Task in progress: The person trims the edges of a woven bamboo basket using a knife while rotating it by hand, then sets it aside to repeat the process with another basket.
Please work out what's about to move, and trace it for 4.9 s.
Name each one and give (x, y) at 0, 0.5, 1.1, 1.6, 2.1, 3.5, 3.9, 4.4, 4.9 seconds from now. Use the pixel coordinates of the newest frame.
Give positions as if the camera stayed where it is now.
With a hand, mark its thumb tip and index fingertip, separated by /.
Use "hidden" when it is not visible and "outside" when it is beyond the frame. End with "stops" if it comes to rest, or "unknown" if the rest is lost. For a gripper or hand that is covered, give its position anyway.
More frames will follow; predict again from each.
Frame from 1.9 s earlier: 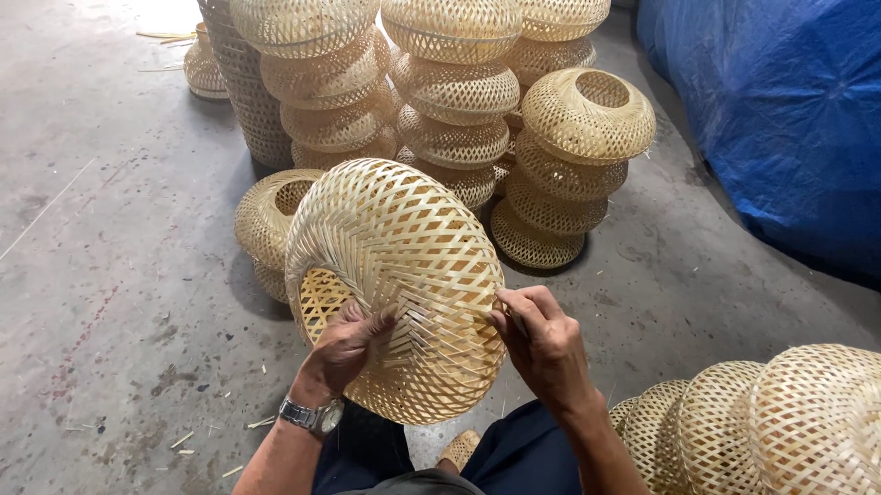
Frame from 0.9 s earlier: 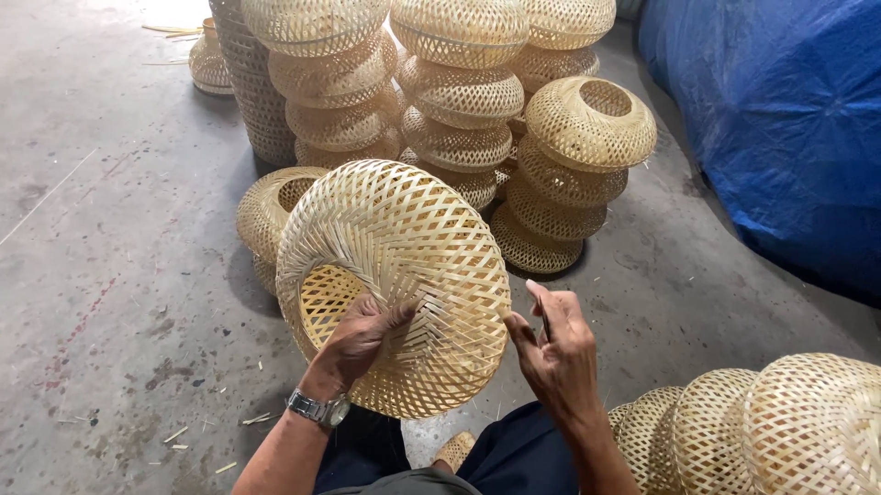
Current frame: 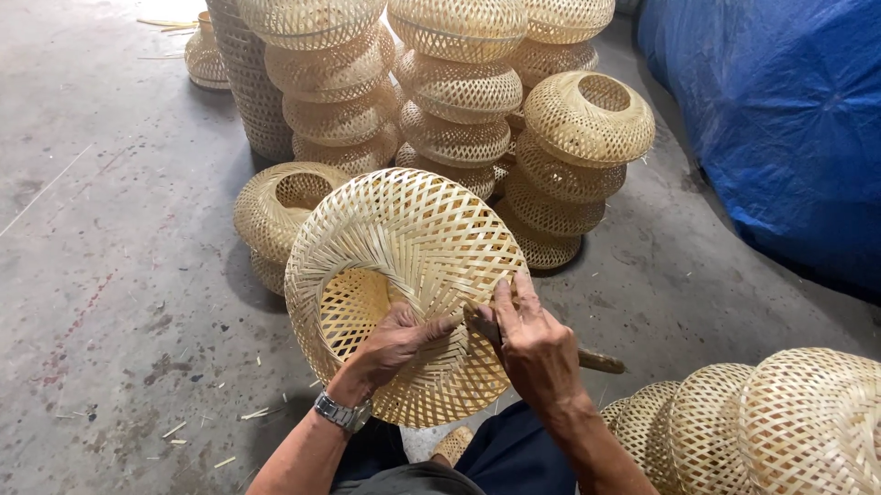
round woven bamboo basket: (405, 296) (407, 299) (413, 300) (418, 278) (410, 278) (366, 281) (367, 287) (380, 290) (390, 288)
knife with wooden handle: (548, 346) (546, 330) (540, 375) (542, 348) (559, 355) (541, 382) (580, 364) (530, 344) (521, 375)
left hand: (448, 324)/(460, 326) (439, 325)/(438, 340) (393, 261)/(392, 276) (420, 258)/(419, 260) (416, 253)/(423, 248) (405, 242)/(391, 257) (375, 239)/(354, 266) (372, 242)/(370, 254) (373, 248)/(376, 254)
right hand: (483, 310)/(504, 281) (511, 309)/(536, 274) (492, 342)/(523, 292) (514, 332)/(529, 304) (505, 344)/(516, 311) (460, 330)/(455, 285) (562, 304)/(572, 275) (494, 330)/(507, 304) (496, 325)/(505, 295)

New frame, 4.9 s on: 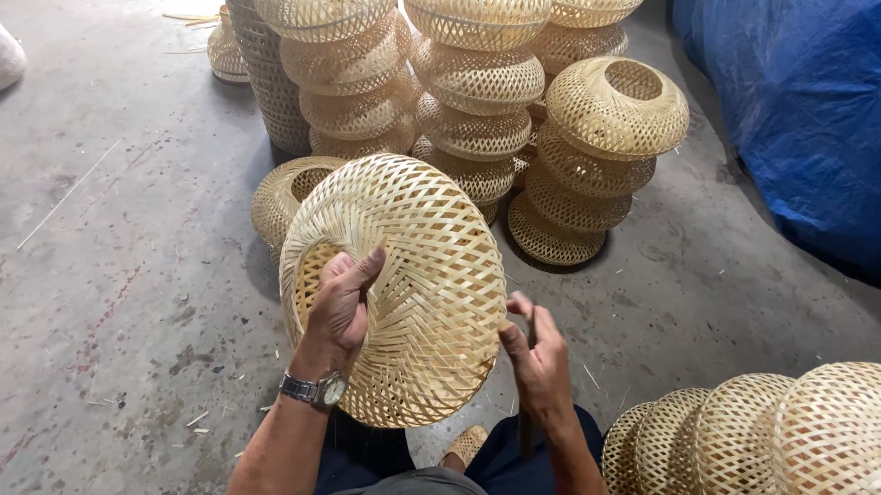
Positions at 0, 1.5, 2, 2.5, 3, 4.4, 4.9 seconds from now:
round woven bamboo basket: (392, 290) (408, 288) (405, 272) (348, 230) (313, 200) (374, 301) (366, 307)
knife with wooden handle: (527, 382) (553, 349) (517, 363) (506, 341) (498, 333) (515, 346) (520, 357)
left hand: (374, 250)/(378, 255) (385, 271)/(398, 252) (392, 254)/(400, 234) (388, 265)/(373, 241) (402, 288)/(376, 258) (336, 332)/(342, 350) (343, 334)/(352, 348)
right hand: (501, 329)/(512, 297) (504, 339)/(513, 285) (500, 314)/(507, 274) (481, 316)/(499, 272) (471, 312)/(498, 263) (463, 368)/(515, 269) (465, 375)/(512, 278)

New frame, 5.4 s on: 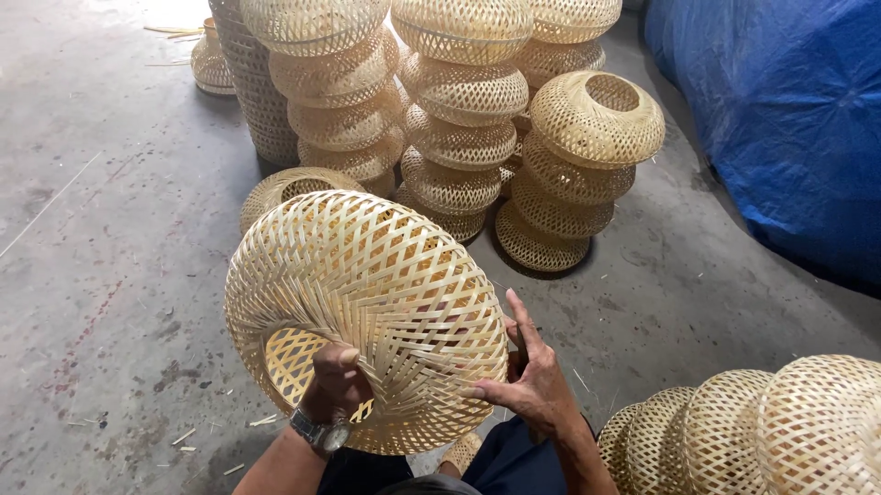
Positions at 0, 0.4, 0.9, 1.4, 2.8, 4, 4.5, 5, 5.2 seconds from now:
round woven bamboo basket: (366, 320) (386, 326) (425, 264) (451, 282) (419, 281) (403, 288) (379, 266) (384, 278) (378, 269)
knife with wooden handle: (522, 368) (526, 381) (543, 430) (545, 417) (556, 385) (599, 369) (531, 383) (544, 353) (578, 380)
left hand: (337, 343)/(349, 355) (318, 317)/(346, 305) (364, 225)/(385, 219) (394, 242)/(417, 238) (435, 286)/(438, 264) (419, 287)/(426, 285) (434, 300)/(420, 322) (421, 299)/(410, 321) (414, 296)/(408, 311)
right hand: (469, 387)/(514, 291) (472, 396)/(530, 312) (540, 386)/(529, 366) (539, 370)/(522, 357) (512, 340)/(520, 294) (584, 322)/(594, 292) (471, 342)/(493, 286) (527, 315)/(533, 281) (577, 317)/(585, 286)

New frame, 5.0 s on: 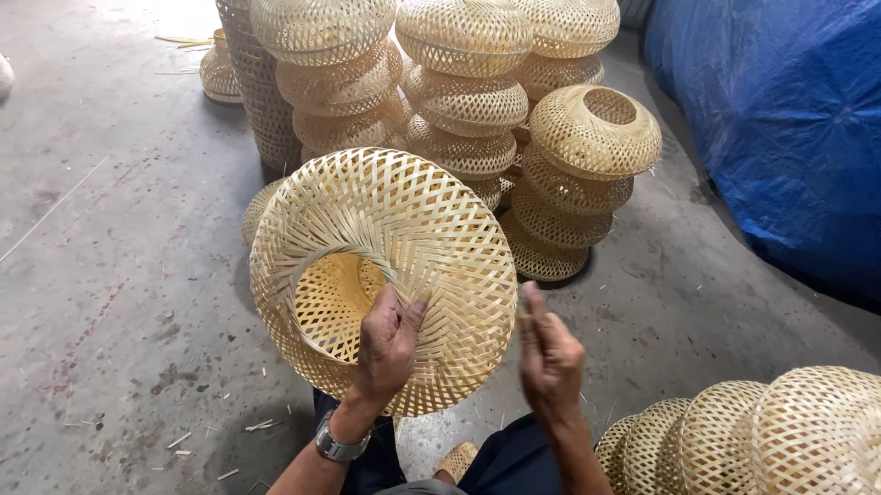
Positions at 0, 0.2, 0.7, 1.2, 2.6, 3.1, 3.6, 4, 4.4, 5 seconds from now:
round woven bamboo basket: (384, 281) (378, 272) (380, 274) (387, 296) (410, 292) (409, 271) (416, 278) stops
knife with wooden handle: (540, 355) (574, 383) (540, 342) (513, 336) (521, 369) (515, 367) (531, 351) (519, 346) stops
left hand: (420, 301)/(409, 323) (413, 298)/(406, 313) (404, 299)/(407, 308) (390, 311)/(404, 294) (382, 279)/(397, 269) (394, 291)/(398, 268) (377, 281)/(385, 258) (375, 282)/(385, 257) (374, 285)/(384, 261) (373, 289)/(380, 262)
right hand: (523, 318)/(529, 285) (572, 321)/(580, 291) (507, 328)/(525, 291) (479, 331)/(488, 310) (478, 349)/(501, 292) (484, 310)/(491, 277) (479, 338)/(505, 298) (467, 341)/(486, 313) (467, 344)/(483, 322) (466, 344)/(488, 309)

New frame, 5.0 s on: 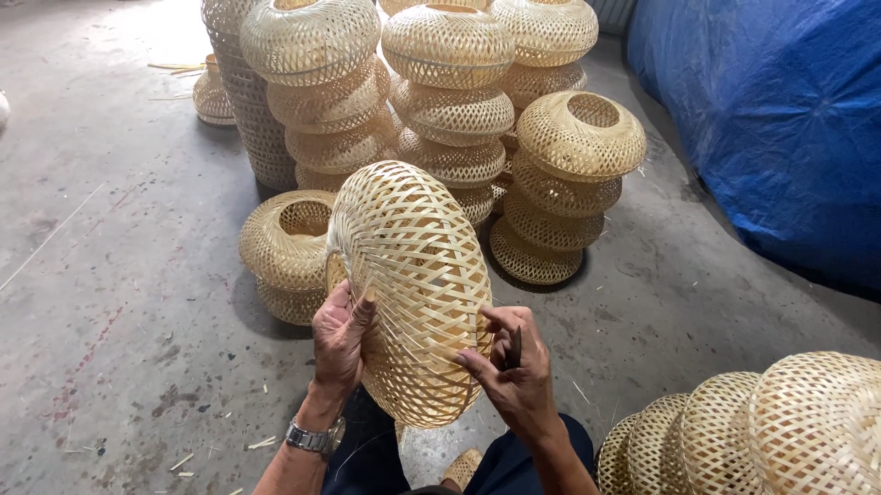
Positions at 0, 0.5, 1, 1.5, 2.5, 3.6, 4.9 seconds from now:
round woven bamboo basket: (410, 293) (408, 296) (397, 283) (396, 285) (377, 285) (382, 273) (356, 251)
knife with wooden handle: (515, 349) (509, 355) (540, 386) (540, 384) (577, 378) (555, 380) (564, 385)
left hand: (366, 300)/(373, 273) (364, 302)/(373, 279) (350, 298)/(357, 272) (353, 299)/(360, 270) (375, 289)/(378, 260) (383, 288)/(380, 259) (386, 298)/(371, 263)
right hand: (461, 351)/(481, 316) (458, 360)/(476, 322) (474, 350)/(490, 292) (469, 352)/(483, 290) (494, 342)/(480, 302) (479, 349)/(501, 283) (480, 347)/(501, 279)

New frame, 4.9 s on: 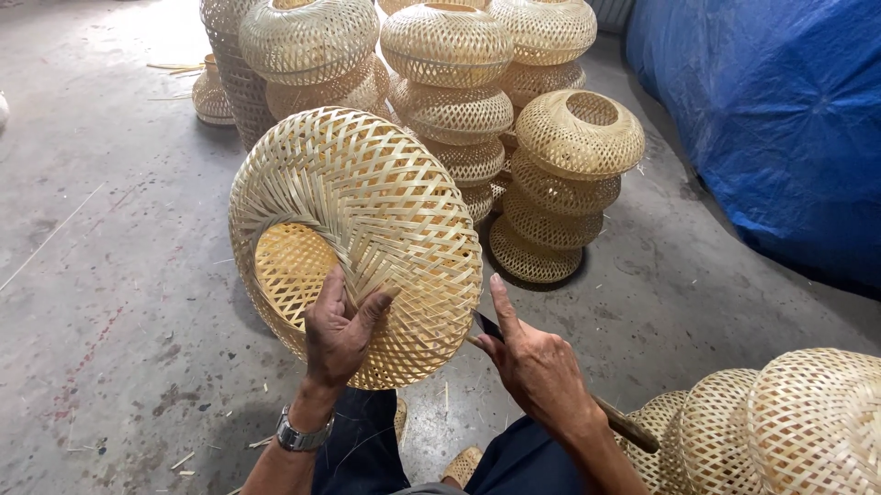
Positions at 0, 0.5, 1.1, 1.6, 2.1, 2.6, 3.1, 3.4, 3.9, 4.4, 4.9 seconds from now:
round woven bamboo basket: (355, 247) (361, 265) (404, 285) (402, 291) (370, 281) (344, 275) (357, 289) (379, 288) (404, 286) (373, 258) (353, 247)
knife with wooden handle: (562, 381) (506, 407) (530, 358) (491, 346) (507, 361) (488, 382) (507, 363) (554, 373) (514, 360) (506, 363) (506, 356)
left hand: (385, 294)/(370, 260) (393, 291)/(385, 280) (371, 286)/(376, 265) (380, 293)/(385, 274) (382, 301)/(378, 277) (392, 316)/(378, 299) (385, 303)/(374, 286) (376, 294)/(373, 276) (386, 284)/(389, 267) (393, 288)/(381, 268) (395, 298)/(372, 278)
right hand: (478, 344)/(499, 275) (427, 379)/(417, 341) (501, 344)/(509, 325) (456, 339)/(468, 313) (478, 333)/(488, 285) (452, 328)/(469, 276) (465, 335)/(466, 295) (541, 315)/(552, 282) (489, 339)/(493, 303) (464, 331)/(491, 272) (463, 328)/(488, 269)

